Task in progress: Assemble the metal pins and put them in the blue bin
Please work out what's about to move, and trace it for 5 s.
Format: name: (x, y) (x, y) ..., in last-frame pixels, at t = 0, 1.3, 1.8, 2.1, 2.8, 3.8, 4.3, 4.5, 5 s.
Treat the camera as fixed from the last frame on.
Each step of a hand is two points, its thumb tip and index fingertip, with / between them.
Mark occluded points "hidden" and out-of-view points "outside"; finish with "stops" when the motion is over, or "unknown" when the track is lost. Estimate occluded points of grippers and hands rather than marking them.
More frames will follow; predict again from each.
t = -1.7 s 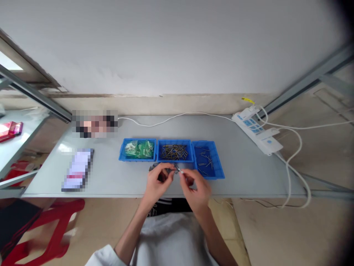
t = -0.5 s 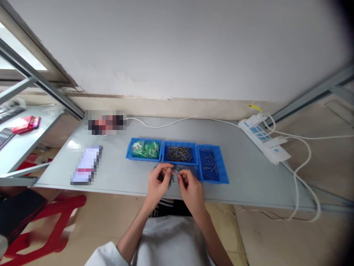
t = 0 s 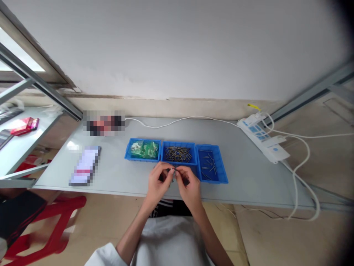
thin metal pin: (175, 169) (176, 171) (200, 168) hidden hidden hidden hidden hidden hidden
left hand: (172, 169)/(173, 170) (175, 171)/(177, 169) (170, 168)/(171, 163) (164, 167)/(168, 167) (170, 169)/(173, 168) (175, 170)/(178, 170) (174, 172)/(178, 169) (175, 173)/(179, 170) (175, 173)/(177, 164)
right hand: (177, 172)/(176, 171) (178, 174)/(177, 169) (201, 173)/(201, 170) (190, 179)/(188, 176) (182, 172)/(181, 175) (179, 175)/(178, 168) (178, 175)/(176, 171) (179, 175)/(176, 171) (185, 177)/(182, 174)

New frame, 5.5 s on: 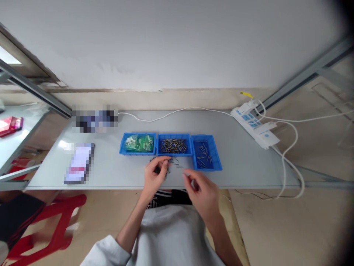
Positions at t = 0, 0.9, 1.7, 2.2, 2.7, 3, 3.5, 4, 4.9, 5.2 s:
left hand: (167, 161)/(170, 159) (172, 166)/(176, 163) (172, 164)/(175, 164) (173, 165)/(175, 164) (170, 163)/(172, 159) (164, 160)/(168, 160) (165, 160)/(170, 162) (172, 165)/(176, 165) stops
right hand: (188, 173)/(184, 170) (175, 165)/(174, 164) (176, 165)/(175, 162) (175, 166)/(173, 160) (185, 165)/(184, 163) (197, 162)/(198, 156) (177, 167)/(175, 168) (176, 164)/(176, 165) (176, 165)/(175, 162) (177, 165)/(175, 163)

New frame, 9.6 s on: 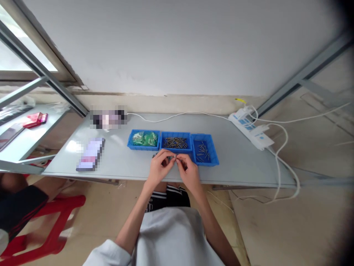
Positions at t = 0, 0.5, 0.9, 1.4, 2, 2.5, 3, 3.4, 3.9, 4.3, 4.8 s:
thin metal pin: hidden hidden hidden hidden hidden hidden (177, 158) (174, 155) (175, 155) (175, 156) (184, 156)
left hand: (174, 158)/(175, 158) (171, 155)/(172, 155) (172, 156)/(172, 156) (173, 156)/(173, 156) (174, 157)/(174, 157) (162, 151)/(164, 153) (161, 151)/(164, 154) (172, 156)/(173, 156) (171, 155)/(172, 155) (172, 158)/(173, 157) (171, 156)/(173, 153)
right hand: (178, 160)/(176, 158) (179, 160)/(176, 155) (179, 160)/(175, 157) (178, 160)/(175, 157) (177, 156)/(175, 156) (187, 161)/(184, 159) (178, 160)/(178, 160) (176, 158)/(174, 158) (179, 157)/(176, 157) (177, 157)/(176, 154) (186, 156)/(186, 155)

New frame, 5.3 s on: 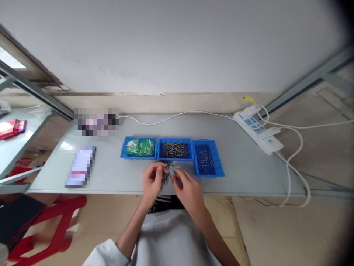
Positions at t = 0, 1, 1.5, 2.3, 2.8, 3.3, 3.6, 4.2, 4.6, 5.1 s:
thin metal pin: hidden (175, 166) (174, 167) (183, 169) hidden hidden hidden hidden hidden hidden
left hand: (161, 165)/(166, 167) (173, 169)/(177, 167) (170, 166)/(172, 165) (172, 171)/(173, 163) (162, 163)/(165, 163) (162, 163)/(165, 163) (172, 169)/(174, 166) (171, 168)/(174, 168) (173, 169)/(177, 167) (174, 170)/(178, 168)
right hand: (176, 175)/(173, 172) (177, 167)/(176, 169) (177, 169)/(174, 169) (188, 170)/(187, 168) (175, 172)/(172, 169) (173, 169)/(173, 170) (176, 170)/(175, 170) (179, 170)/(176, 169) (180, 171)/(178, 169) (176, 172)/(176, 170)

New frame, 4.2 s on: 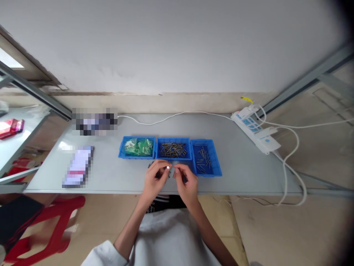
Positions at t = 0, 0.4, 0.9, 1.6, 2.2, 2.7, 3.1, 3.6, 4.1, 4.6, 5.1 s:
left hand: (168, 167)/(171, 168) (171, 168)/(175, 167) (171, 169)/(176, 167) (159, 164)/(163, 161) (159, 163)/(163, 163) (170, 167)/(173, 169) (168, 167)/(173, 166) (168, 167)/(173, 164) (169, 167)/(174, 165) stops
right hand: (177, 170)/(174, 168) (178, 170)/(175, 168) (174, 171)/(174, 169) (190, 173)/(188, 172) (173, 169)/(172, 171) (174, 169)/(173, 169) (177, 170)/(175, 167) (174, 171)/(170, 170) stops

